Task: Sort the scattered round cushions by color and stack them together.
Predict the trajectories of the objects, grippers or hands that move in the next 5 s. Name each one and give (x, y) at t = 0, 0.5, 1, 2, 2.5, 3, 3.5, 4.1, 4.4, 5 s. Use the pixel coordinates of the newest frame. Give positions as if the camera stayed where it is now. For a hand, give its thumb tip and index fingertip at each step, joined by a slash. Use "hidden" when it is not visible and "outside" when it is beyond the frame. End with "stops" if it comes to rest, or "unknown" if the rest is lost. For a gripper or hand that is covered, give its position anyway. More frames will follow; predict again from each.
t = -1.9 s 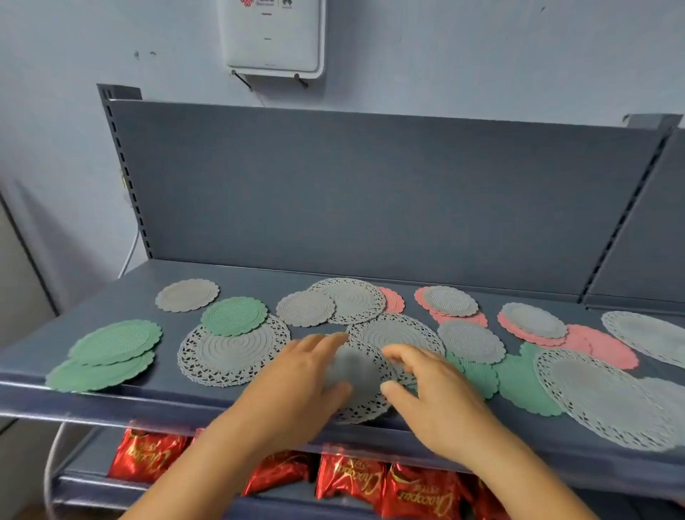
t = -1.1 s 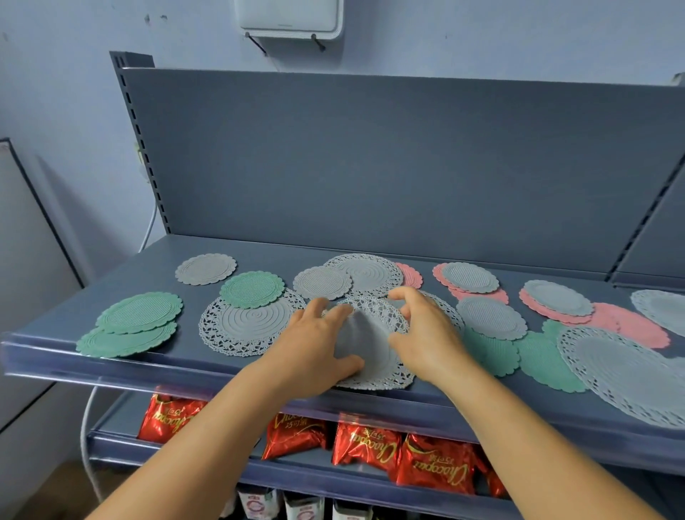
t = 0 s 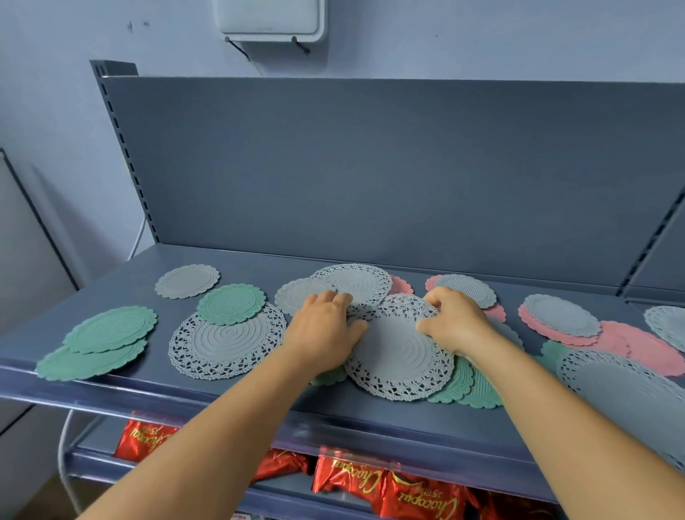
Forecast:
large gray lace mat: (398, 348) (416, 332) (388, 283) (345, 286) (345, 286) (345, 286) (345, 286) hidden hidden hidden
large gray lace mat: (227, 341) (227, 341) (227, 341) (227, 341) (227, 341) (219, 361) (255, 348) (342, 279) (337, 284) (342, 286)
small green round mat: (231, 303) (231, 303) (231, 303) (231, 303) (231, 303) (231, 303) (257, 295) (276, 298) (283, 297) (363, 365)
small gray round mat: (300, 295) (311, 290) (319, 292) (315, 322) stops
left hand: (366, 317)/(350, 293) (327, 307)/(317, 301) (330, 304)/(309, 282) (324, 297)/(313, 268) (244, 352)/(220, 333) (237, 354)/(215, 314) (249, 312)/(243, 306) (266, 301)/(266, 312) (260, 297)/(268, 298) (356, 377)/(354, 382)
right hand: (424, 321)/(424, 296) (440, 292)/(437, 274) (424, 268)/(421, 259) (356, 291)/(378, 256) (243, 350)/(258, 315) (261, 341)/(269, 330) (305, 307)/(302, 307) (391, 284)/(380, 282) (358, 300)/(388, 276) (377, 361)/(374, 343)

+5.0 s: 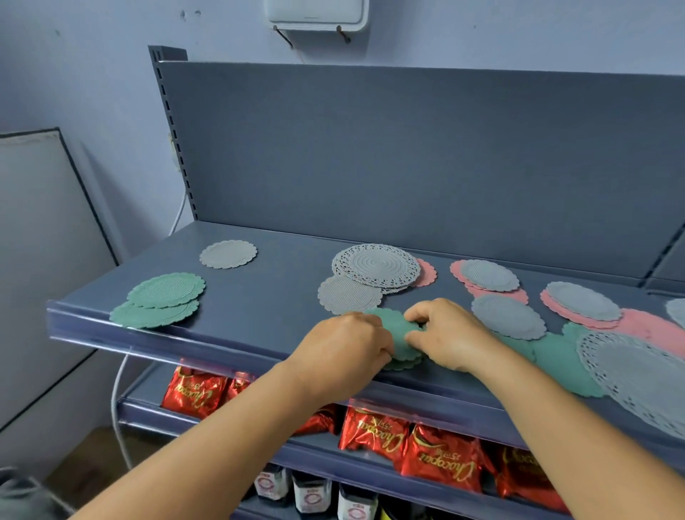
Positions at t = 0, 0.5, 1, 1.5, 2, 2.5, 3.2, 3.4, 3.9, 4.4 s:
pair of green round mats: (161, 299) (161, 299) (173, 295) (163, 288) (180, 277) (197, 285) (277, 284) (318, 290) (386, 329) (392, 347)
small gray round mat: (228, 254) (228, 254) (228, 254) (228, 254) (228, 254) (224, 251) (332, 267) (386, 283) (455, 298) (454, 319)
left hand: (390, 341)/(386, 347) (264, 315)/(263, 282) (162, 295)/(150, 277) (146, 281)/(140, 284) (153, 270)/(147, 270) (157, 277)/(171, 263) (245, 268)/(255, 247) (286, 276)/(293, 252) (359, 319)/(363, 292) (355, 295)/(333, 285)
right hand: (407, 330)/(403, 316) (289, 320)/(290, 298) (163, 306)/(193, 289) (166, 317)/(182, 301) (228, 264)/(218, 267) (223, 263)/(244, 233) (359, 261)/(354, 261) (418, 281)/(411, 280) (494, 300)/(480, 301) (491, 315)/(477, 298)

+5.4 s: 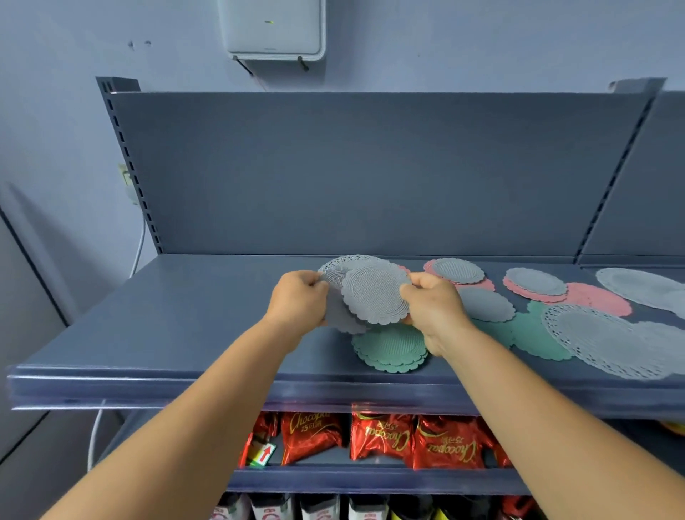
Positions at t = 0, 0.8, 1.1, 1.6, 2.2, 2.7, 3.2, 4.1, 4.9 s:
small gray round mat: (376, 292) (468, 263) (462, 265) (470, 267) (476, 261) hidden hidden hidden hidden
small gray round mat: (342, 313) (474, 284) hidden hidden hidden hidden hidden hidden hidden
small gray round mat: (535, 281) (535, 281) (535, 281) (514, 283) (544, 287) (512, 268) (507, 297) stops
green ribbed round mat: (447, 340) (447, 340) (447, 340) (447, 340) (447, 340) (447, 340) (447, 340) (450, 337) (392, 343)
small green round mat: hidden (494, 342) (494, 342) (494, 342) (494, 342) (494, 342) (494, 342) (494, 342) (464, 327)
left hand: (315, 287)/(324, 300) (438, 264)/(451, 267) (438, 267)/(440, 273) (454, 275)/(447, 271) (459, 258)/(454, 247) (483, 253)/(496, 260) (465, 285)/(458, 297) (475, 340)/(443, 305) (374, 319)/(377, 317)
right hand: (404, 290)/(394, 279) (498, 273)/(493, 269) (487, 275)/(482, 268) (523, 278)/(513, 262) (555, 271)/(544, 264) (520, 255)/(516, 248) (514, 276)/(504, 273) (502, 328)/(484, 307) (475, 339)/(493, 348)

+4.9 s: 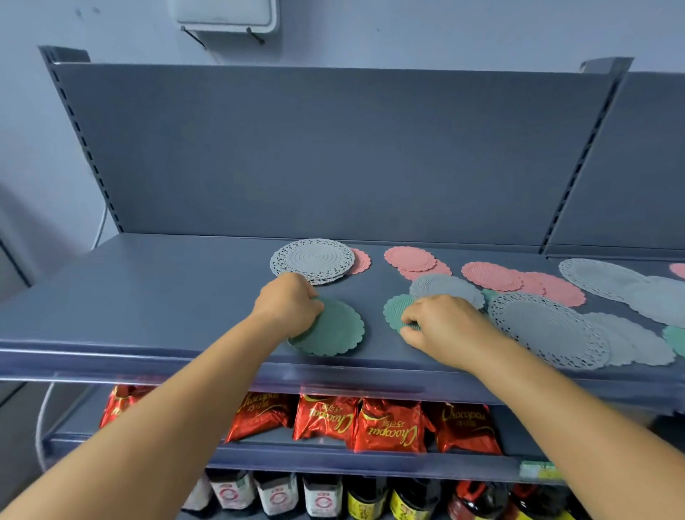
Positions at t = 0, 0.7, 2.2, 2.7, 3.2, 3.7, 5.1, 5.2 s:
small gray round mat: (445, 289) (445, 289) (445, 289) (445, 289) (445, 289) (445, 289) (397, 289) (395, 293)
green ribbed round mat: (329, 327) (307, 316) hidden hidden hidden hidden hidden hidden
small green round mat: (400, 312) (412, 318) (337, 321) stops
small pink round mat: (360, 261) (360, 261) (360, 261) (353, 261) (380, 255) (410, 258) stops
left hand: (311, 303)/(313, 300) (405, 317)/(386, 302) (346, 287)/(333, 253) (341, 272)/(326, 257) (329, 252)/(324, 255) (394, 269)/(387, 253) (365, 278)/(372, 286) (363, 282)/(369, 285)
right hand: (408, 324)/(425, 334) (435, 310)/(422, 299) (362, 277)/(359, 257) (351, 261)/(355, 243) (405, 242)/(395, 242) (433, 258)/(433, 255) (481, 315)/(464, 299) (483, 322)/(463, 306)

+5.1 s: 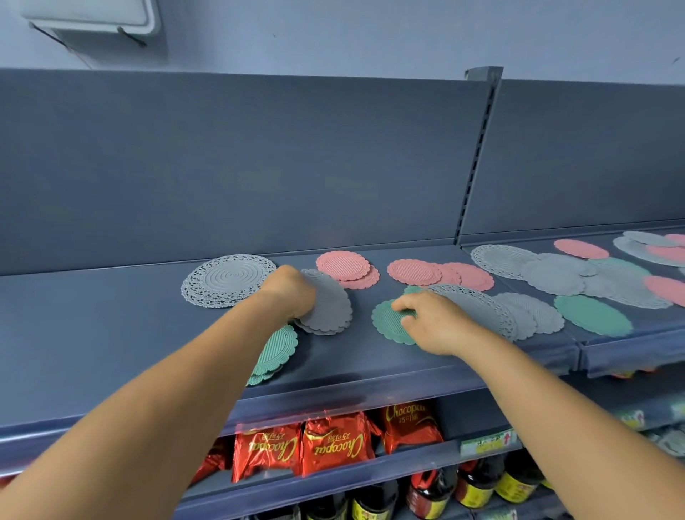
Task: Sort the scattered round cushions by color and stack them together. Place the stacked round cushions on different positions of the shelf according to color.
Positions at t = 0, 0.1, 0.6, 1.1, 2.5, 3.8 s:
large gray lace mat: (482, 311) (482, 311) (482, 311) (514, 313) (235, 270) (235, 277)
pink ribbed round mat: (414, 271) (414, 271) (414, 271) (414, 271) (414, 271) (427, 281)
left hand: (291, 293)/(298, 301) (289, 297)/(297, 299) (400, 305)/(391, 284) (451, 326)/(413, 291) (246, 268)/(247, 249) (430, 277)/(421, 263)
right hand: (408, 314)/(391, 300) (410, 320)/(391, 307) (459, 317)/(453, 284) (494, 313)/(489, 286) (301, 269)/(286, 257) (468, 281)/(471, 266)

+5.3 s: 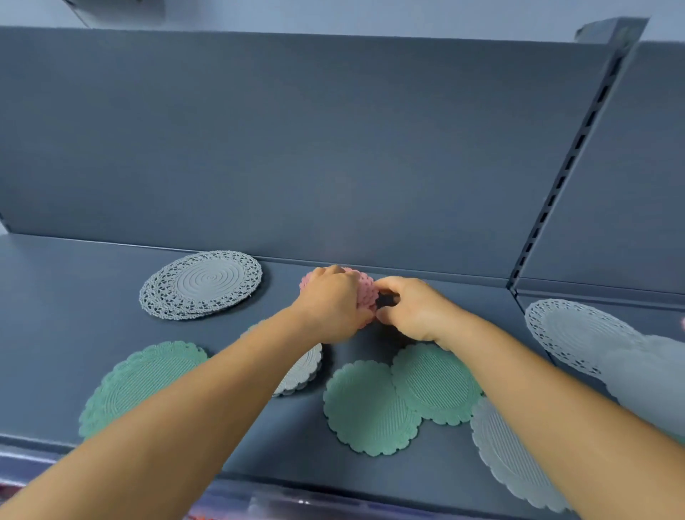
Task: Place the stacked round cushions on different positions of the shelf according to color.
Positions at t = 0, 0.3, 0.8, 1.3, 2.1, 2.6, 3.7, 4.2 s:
pink ribbed round mat: (359, 287) (335, 290) stops
green ribbed round mat: (370, 407) (370, 407) (359, 407) (319, 362) (187, 379) hidden hidden hidden
small green round mat: (436, 382) (434, 388) (441, 387) (380, 359) (183, 360) (168, 360) stops
gray ribbed round mat: (512, 456) (512, 456) (512, 456) (512, 456) (512, 456) (512, 456) (518, 454) (635, 406)
gray ribbed round mat: (608, 479) (608, 479) (608, 479) (608, 479) (608, 479) (608, 479) (611, 461) outside
left hand: (372, 307)/(358, 292) (408, 410)/(394, 352) (409, 423)/(377, 356) (297, 313)/(308, 298) (136, 363)/(140, 331) (308, 387)/(317, 352) (571, 467)/(507, 387) (645, 381)/(625, 351)
right hand: (376, 311)/(366, 290) (420, 383)/(412, 333) (447, 390)/(445, 349) (406, 336)/(392, 330) (190, 370)/(200, 331) (326, 399)/(325, 353) (601, 454)/(571, 386) outside/(671, 361)

